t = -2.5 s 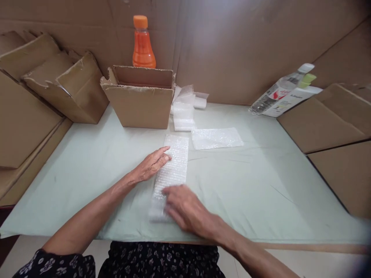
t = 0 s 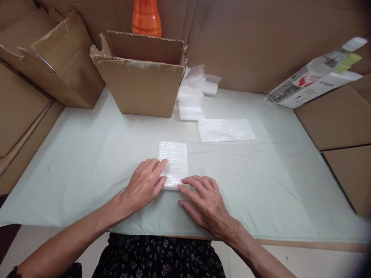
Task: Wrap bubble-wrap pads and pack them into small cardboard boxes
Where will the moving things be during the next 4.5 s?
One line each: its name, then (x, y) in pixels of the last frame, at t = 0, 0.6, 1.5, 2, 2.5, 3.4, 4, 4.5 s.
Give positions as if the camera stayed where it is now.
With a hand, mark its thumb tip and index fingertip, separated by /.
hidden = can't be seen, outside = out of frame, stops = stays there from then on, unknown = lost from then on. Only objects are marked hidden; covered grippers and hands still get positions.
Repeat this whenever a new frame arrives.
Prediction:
cardboard box with two red snack packs: (142, 79) (142, 79) (142, 79) (146, 97) (142, 134) (138, 127) (170, 113) (52, 136)
bubble-wrap strip: (173, 164) (169, 163) (181, 159) (186, 169) (210, 111) (125, 141) hidden hidden
left hand: (162, 174)/(169, 162) (158, 163)/(161, 152) (142, 103)/(142, 70) (128, 116)/(143, 84) (113, 163)/(122, 160) (111, 162)/(118, 157) (132, 147)/(124, 130) (61, 184)/(27, 175)
right hand: (182, 193)/(177, 185) (179, 180)/(172, 172) (188, 162)/(184, 163) (196, 172)/(193, 174) (223, 124)/(213, 116) (124, 133)/(129, 142) (189, 135)/(193, 129) (97, 123)/(96, 108)

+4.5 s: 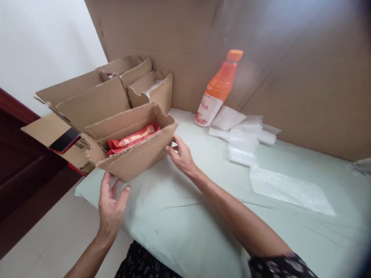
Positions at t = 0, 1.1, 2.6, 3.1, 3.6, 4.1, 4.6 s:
cardboard box with two red snack packs: (133, 145) (141, 134) stops
cardboard box with white carton: outside outside hidden (275, 245) (230, 172) (203, 142) (205, 143)
flat bubble-wrap sheet: (290, 191) (302, 192) (262, 139) (262, 139) (262, 139) (262, 139) (282, 186)
bubble-wrap strip: (243, 147) (243, 147) (243, 147) (243, 147) (246, 156) (249, 166) (267, 215)
left hand: (128, 184)/(112, 168) (155, 191)/(153, 181) (210, 189)/(211, 176) (182, 223)/(181, 196) (180, 182)/(169, 173) (183, 165)/(173, 155) (184, 166)/(174, 155)
right hand: (165, 146)/(166, 134) (248, 191)/(245, 178) unknown

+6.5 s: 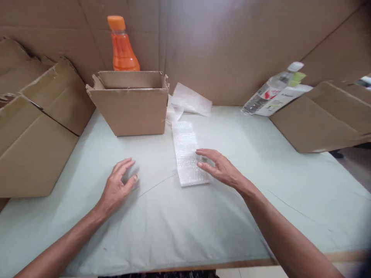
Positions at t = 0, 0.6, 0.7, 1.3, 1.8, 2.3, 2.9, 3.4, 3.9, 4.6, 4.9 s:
bubble-wrap strip: (189, 154) (189, 171) (189, 173) (186, 179) (182, 185) (181, 185) (175, 195) (174, 192) (168, 217) (169, 204) (182, 177)
left hand: (135, 175)/(136, 163) (163, 182)/(182, 170) (160, 205)/(180, 183) (167, 202)/(173, 185) (168, 215)/(176, 197) (171, 221)/(180, 204) (167, 223)/(174, 205) (160, 206)/(153, 184) (167, 221)/(156, 190) (156, 211)/(159, 180) (124, 106)/(115, 74)
right hand: (197, 162)/(194, 154) (193, 198)/(192, 199) (193, 210)/(191, 211) (192, 226)/(188, 215) (193, 216)/(184, 207) (191, 214)/(183, 210) (188, 213)/(182, 208) (186, 208)/(180, 200) (183, 222)/(185, 192) (182, 198)/(182, 198) (193, 173)/(191, 173)

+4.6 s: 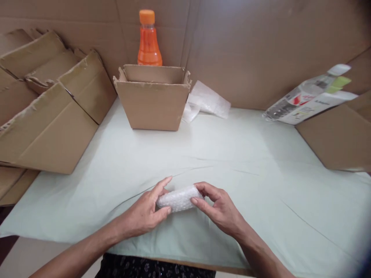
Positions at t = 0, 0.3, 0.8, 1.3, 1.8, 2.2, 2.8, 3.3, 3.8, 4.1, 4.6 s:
cardboard box with white carton: (154, 99) (154, 99) (148, 126) (139, 142) (135, 140) (133, 141) (141, 145) (184, 133) (150, 131) (134, 130) (113, 91)
bubble-wrap strip: (179, 199) (195, 177) (263, 154) (196, 118) (185, 124) (176, 122) (179, 128) (211, 119) (166, 142) (146, 152) hidden
left hand: (166, 204)/(170, 175) (148, 98)/(145, 67) (138, 141)/(160, 117) (121, 165)/(136, 147) (120, 167)/(132, 150) (122, 168)/(132, 152) (109, 178)/(69, 154) (144, 151)/(139, 134) unknown
right hand: (194, 196)/(192, 195) (207, 173)/(203, 173) (282, 151)/(281, 140) (205, 109)/(216, 111) (189, 121)/(184, 107) (183, 123)/(176, 102) (217, 132)/(214, 119) (198, 157)/(204, 145) (160, 193)/(150, 178) (145, 169)/(147, 149) (121, 124)/(131, 109)

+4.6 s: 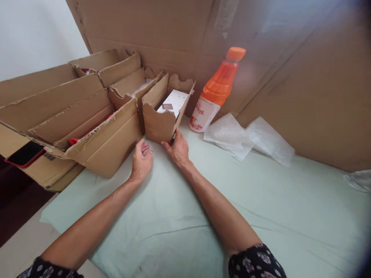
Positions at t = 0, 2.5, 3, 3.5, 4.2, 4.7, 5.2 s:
cardboard box with white carton: (167, 110) (159, 107) stops
cardboard box with red and orange snack packs: hidden hidden (324, 226) (276, 162) (275, 170) (276, 168) (275, 161)
flat bubble-wrap sheet: (270, 141) (270, 141) (270, 141) (282, 141) (300, 233) (284, 226) (284, 226)
left hand: (150, 149)/(145, 138) outside/(249, 242) (222, 210)/(214, 185) (200, 175)/(193, 164) (201, 176)/(194, 166) (201, 175)/(195, 166) (199, 174)/(193, 165)

